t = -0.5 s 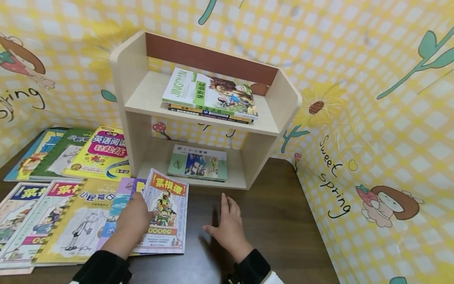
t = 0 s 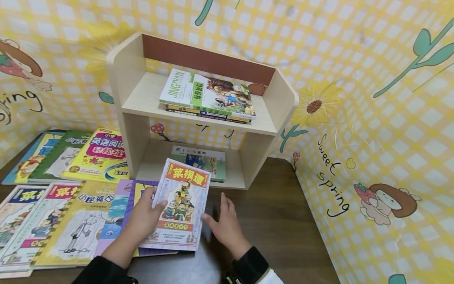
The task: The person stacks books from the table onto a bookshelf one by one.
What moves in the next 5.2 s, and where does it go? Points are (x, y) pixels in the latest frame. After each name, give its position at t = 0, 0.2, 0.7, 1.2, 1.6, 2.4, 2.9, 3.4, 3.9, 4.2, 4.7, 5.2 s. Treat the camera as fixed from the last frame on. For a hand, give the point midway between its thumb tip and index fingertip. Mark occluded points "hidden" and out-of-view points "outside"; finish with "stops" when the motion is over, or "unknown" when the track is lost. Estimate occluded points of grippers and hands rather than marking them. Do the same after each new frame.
pale lavender cartoon book with red title banner: (179, 204) (186, 199) (189, 194) (191, 199) (189, 213) (192, 214) (195, 199) (194, 176) (199, 140) (200, 121) (204, 111) (208, 102)
left hand: (156, 193) (163, 192) (163, 189) (166, 197) (156, 203) (159, 203) (160, 197) (153, 183) (157, 147) (165, 125) (171, 112) (177, 102)
right hand: (207, 202) (208, 198) (205, 201) (208, 202) (208, 210) (213, 203) (228, 186) (229, 188) (233, 158) (233, 139) (235, 127) (234, 115)

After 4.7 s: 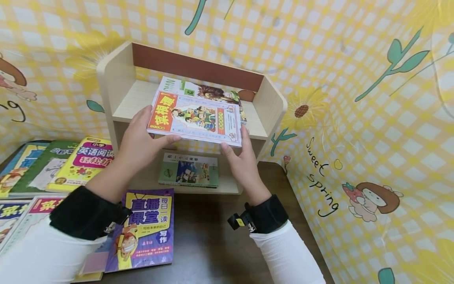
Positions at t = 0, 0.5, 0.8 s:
pale lavender cartoon book with red title banner: (196, 117) (200, 108) (200, 103)
left hand: (163, 119) (169, 109) (171, 107)
right hand: (227, 132) (226, 121) (225, 116)

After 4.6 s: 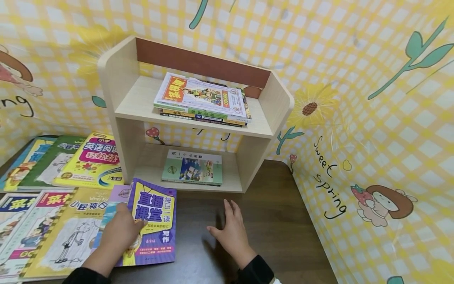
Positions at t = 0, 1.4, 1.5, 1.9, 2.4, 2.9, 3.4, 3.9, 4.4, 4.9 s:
dark purple and yellow book: (150, 222) (183, 207) (183, 207) (189, 206) (192, 215) (198, 218) (194, 202) (190, 181) (187, 180) (191, 173)
left hand: (129, 216) (158, 196) (159, 198) (157, 203) (157, 200) (165, 209) (158, 201) (155, 189) (156, 185) (164, 177)
right hand: (210, 212) (198, 211) (199, 209) (208, 206) (212, 209) (214, 208) (217, 185) (218, 180) (207, 187) (206, 181)

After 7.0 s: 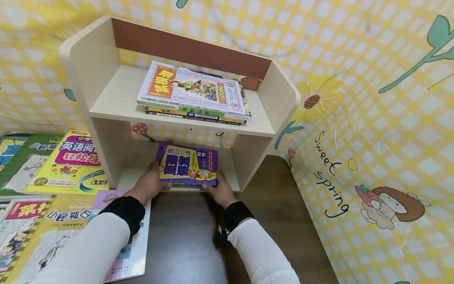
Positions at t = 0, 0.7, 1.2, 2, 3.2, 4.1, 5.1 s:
pink and white book with blue sea picture: (116, 233) (116, 233) (116, 233) (116, 233) (118, 230) (163, 227) (185, 225)
left hand: (161, 170) (160, 167) (143, 172) (102, 224) (97, 222) (140, 216) (158, 226)
right hand: (203, 175) (202, 171) (206, 180) (202, 222) (201, 234) (184, 222) (195, 216)

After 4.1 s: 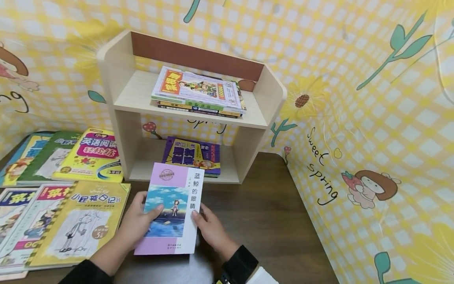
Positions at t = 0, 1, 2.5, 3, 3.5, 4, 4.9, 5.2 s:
pink and white book with blue sea picture: (171, 207) (190, 207) (198, 223) (195, 223) (190, 211) (183, 186) (182, 165) (186, 142)
left hand: (151, 198) (167, 206) (163, 210) (163, 211) (156, 205) (148, 191) (143, 171) (145, 148)
right hand: (189, 205) (198, 199) (201, 207) (199, 207) (209, 185) (220, 177) (217, 173) (222, 154)

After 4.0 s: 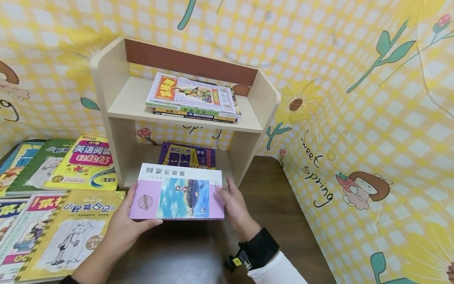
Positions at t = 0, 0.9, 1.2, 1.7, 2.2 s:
pink and white book with blue sea picture: (179, 192) (178, 170) (182, 147) (186, 116) (188, 108)
left hand: (144, 198) (138, 178) (140, 154) (145, 119) (151, 105)
right hand: (216, 182) (213, 178) (218, 159) (220, 130) (219, 120)

